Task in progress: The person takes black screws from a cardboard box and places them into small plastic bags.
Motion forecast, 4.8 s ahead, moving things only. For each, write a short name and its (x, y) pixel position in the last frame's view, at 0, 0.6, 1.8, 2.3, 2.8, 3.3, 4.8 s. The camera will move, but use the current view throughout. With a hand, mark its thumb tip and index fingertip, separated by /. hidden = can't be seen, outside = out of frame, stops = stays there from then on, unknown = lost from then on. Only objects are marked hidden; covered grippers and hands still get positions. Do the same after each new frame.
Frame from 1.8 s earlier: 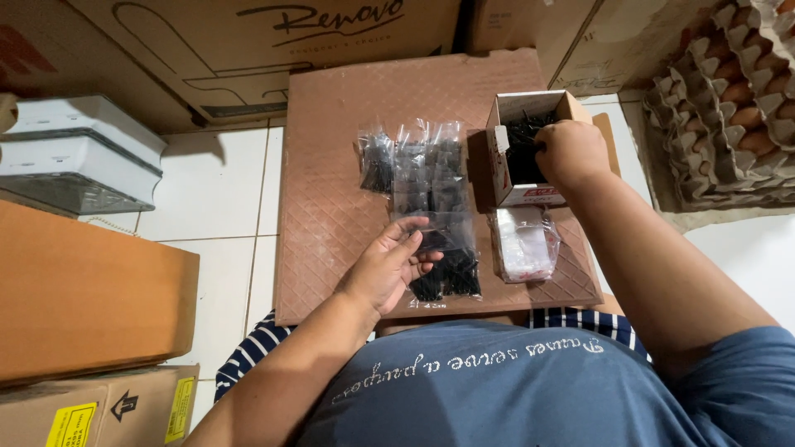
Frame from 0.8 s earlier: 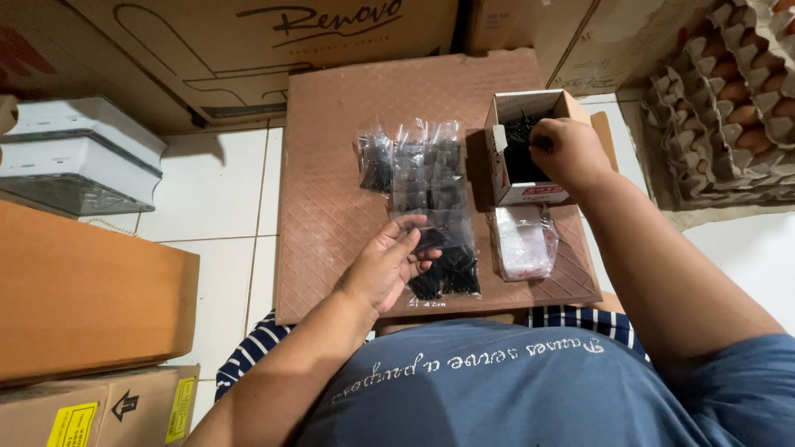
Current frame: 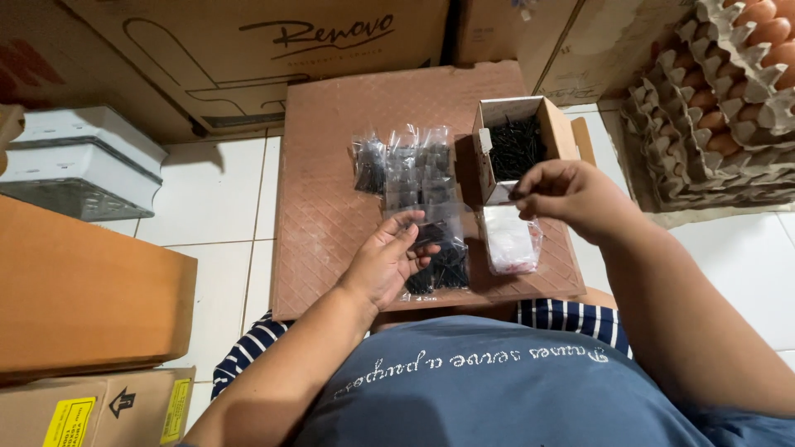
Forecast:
small clear plastic bag of black screws: (435, 227) (446, 246) (443, 242) (446, 244) (448, 242) (447, 244) (429, 231)
pinch of black screws: (513, 196) (477, 238) (466, 231) (451, 231) hidden hidden hidden
left hand: (415, 228)/(420, 215) (429, 240)/(434, 225) (429, 239)/(427, 227) (435, 241)/(431, 225) (433, 240)/(432, 225) (434, 239)/(434, 225) (411, 231)/(412, 221)
right hand: (520, 209)/(520, 195) (483, 247)/(476, 235) (486, 224)/(480, 221) (466, 234)/(478, 223) (461, 246)/(462, 228) (465, 243)/(463, 230) (506, 153)/(512, 149)

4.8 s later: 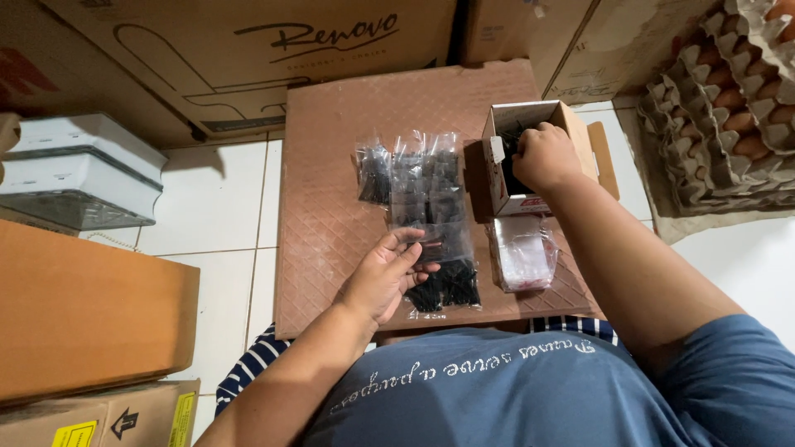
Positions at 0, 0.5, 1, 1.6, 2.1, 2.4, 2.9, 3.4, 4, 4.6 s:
small clear plastic bag of black screws: (437, 245) (439, 248) (452, 260) (461, 277) (458, 276) (459, 274) (462, 281) (459, 274) (452, 263) (435, 254)
pinch of black screws: hidden (532, 171) (496, 254) (486, 271) (483, 273) (477, 269) hidden hidden hidden hidden
left hand: (418, 245)/(419, 234) (421, 250)/(422, 238) (431, 261)/(431, 246) (448, 274)/(446, 257) (441, 269)/(438, 257) (444, 269)/(441, 257) (447, 271)/(448, 256) (444, 269)/(444, 253) (433, 259)/(435, 244) (420, 255)/(420, 241)
right hand: (518, 157)/(524, 151) (536, 181)/(534, 171) (512, 263)/(511, 248) (495, 278)/(489, 261) (498, 280)/(496, 259) (495, 274)/(501, 254) (481, 277)/(498, 259) (490, 294)/(496, 269) (499, 252)/(503, 236) (517, 166)/(518, 152)

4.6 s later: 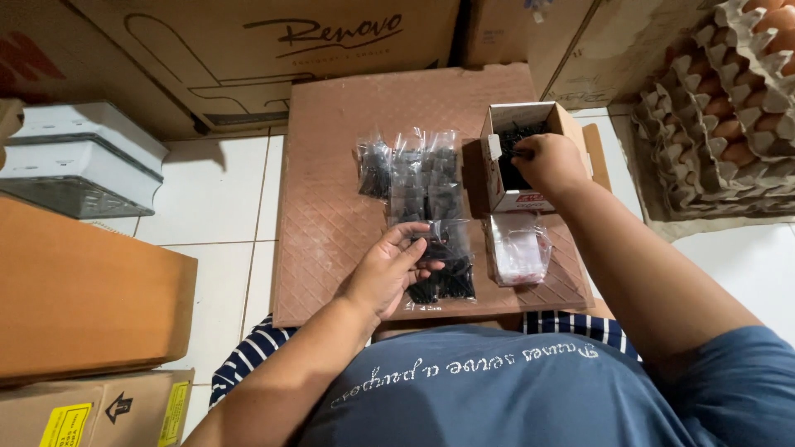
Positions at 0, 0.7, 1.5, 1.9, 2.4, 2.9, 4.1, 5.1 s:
small clear plastic bag of black screws: (439, 241) (436, 240) (436, 238) (440, 237) (454, 255) (457, 260) (451, 248) (446, 256)
pinch of black screws: hidden hidden hidden (522, 168) (495, 249) (480, 255) hidden hidden
left hand: (423, 242)/(424, 229) (422, 239)/(422, 227) (419, 238)/(420, 226) (419, 235)/(423, 223) (432, 245)/(438, 233) (440, 251)/(444, 238) (428, 245)/(432, 232) (425, 249)/(429, 236)
right hand: (518, 161)/(519, 148) (509, 159)/(512, 150) (509, 147)/(510, 137) (522, 175)/(521, 161) (515, 253)/(512, 236) (498, 260)/(499, 250) (521, 220)/(516, 203) (503, 284)/(497, 270)

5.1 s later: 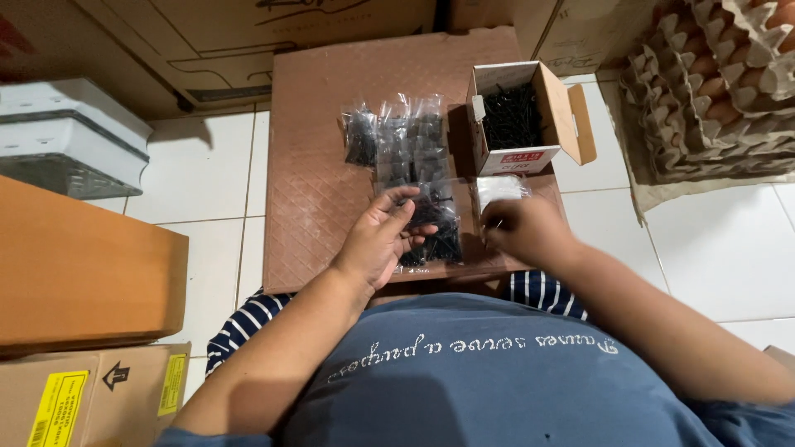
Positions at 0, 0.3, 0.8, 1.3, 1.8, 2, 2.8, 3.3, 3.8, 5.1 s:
small clear plastic bag of black screws: (431, 210) (436, 207) (440, 213) (444, 216) (446, 218) (447, 217) (425, 194) (419, 184) stops
single black screw: hidden (495, 184) (453, 202) hidden hidden hidden hidden hidden hidden hidden
left hand: (410, 202)/(415, 190) (417, 200)/(422, 189) (428, 203)/(433, 192) (428, 207)/(433, 194) (436, 210)/(443, 200) (436, 208)/(443, 198) (409, 190)/(414, 180) (400, 182)/(403, 173) stops
right hand: (489, 239)/(483, 227) (508, 192)/(516, 173) (458, 214)/(467, 198) (472, 225)/(470, 210) (466, 218)/(466, 206) (465, 210)/(465, 200) (516, 117)/(515, 102) (491, 128)/(489, 120) (497, 123)/(494, 117) (499, 121)/(497, 118)

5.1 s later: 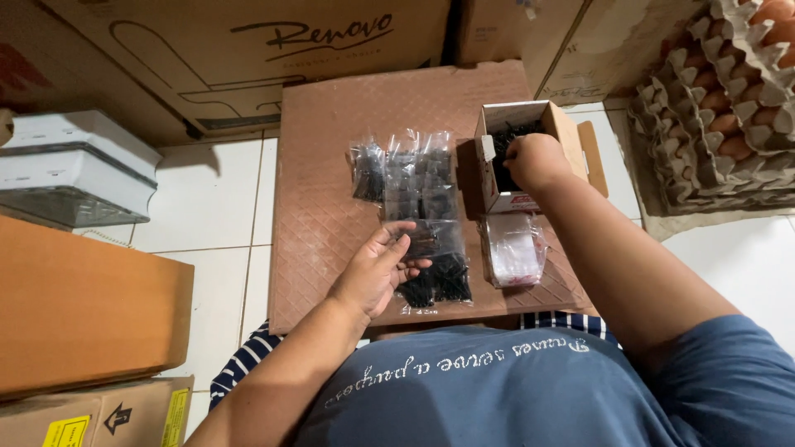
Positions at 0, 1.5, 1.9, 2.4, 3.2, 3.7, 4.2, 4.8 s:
small clear plastic bag of black screws: (429, 240) (430, 237) (432, 237) (442, 250) (445, 256) (449, 257) (441, 244) (445, 246)
pinch of black screws: hidden (518, 164) (515, 222) (479, 239) (475, 245) (462, 248) (504, 221) (487, 225)
left hand: (407, 237)/(411, 225) (408, 236)/(413, 224) (409, 233)/(418, 220) (424, 241)/(435, 234) (428, 240)/(438, 236) (437, 246)/(442, 232) (426, 236)/(432, 226) (435, 243)/(434, 226)
right hand: (511, 163)/(509, 160) (521, 166)/(519, 157) (513, 217)/(513, 199) (484, 247)/(485, 229) (474, 254)/(479, 237) (469, 262)/(471, 248) (509, 217)/(503, 207) (502, 226)/(495, 210)

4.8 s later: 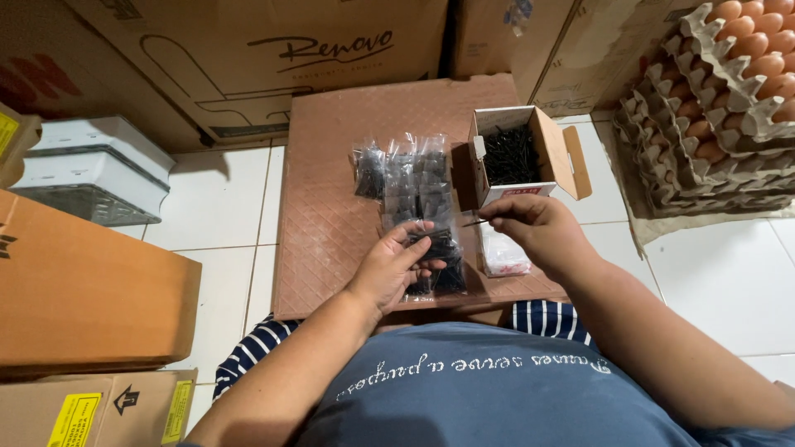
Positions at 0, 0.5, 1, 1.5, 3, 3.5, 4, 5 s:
small clear plastic bag of black screws: (439, 243) (439, 242) (444, 242) (445, 241) (447, 240) (437, 236) (438, 234) (368, 187)
pinch of black screws: (477, 222) (463, 219) (451, 225) (449, 222) hidden hidden hidden hidden
left hand: (429, 240)/(429, 225) (431, 240)/(432, 225) (435, 239)/(438, 226) (429, 235)/(437, 225) (433, 233)/(442, 219) (443, 257)/(438, 239) (440, 255)/(434, 234) (372, 203)/(367, 191)
right hand: (491, 223)/(484, 209) (478, 219)/(494, 207) (464, 222)/(473, 212) (466, 224)/(472, 203) (466, 234)/(459, 212) (453, 250)/(454, 221) (444, 258)/(449, 249) (487, 242)/(483, 221)

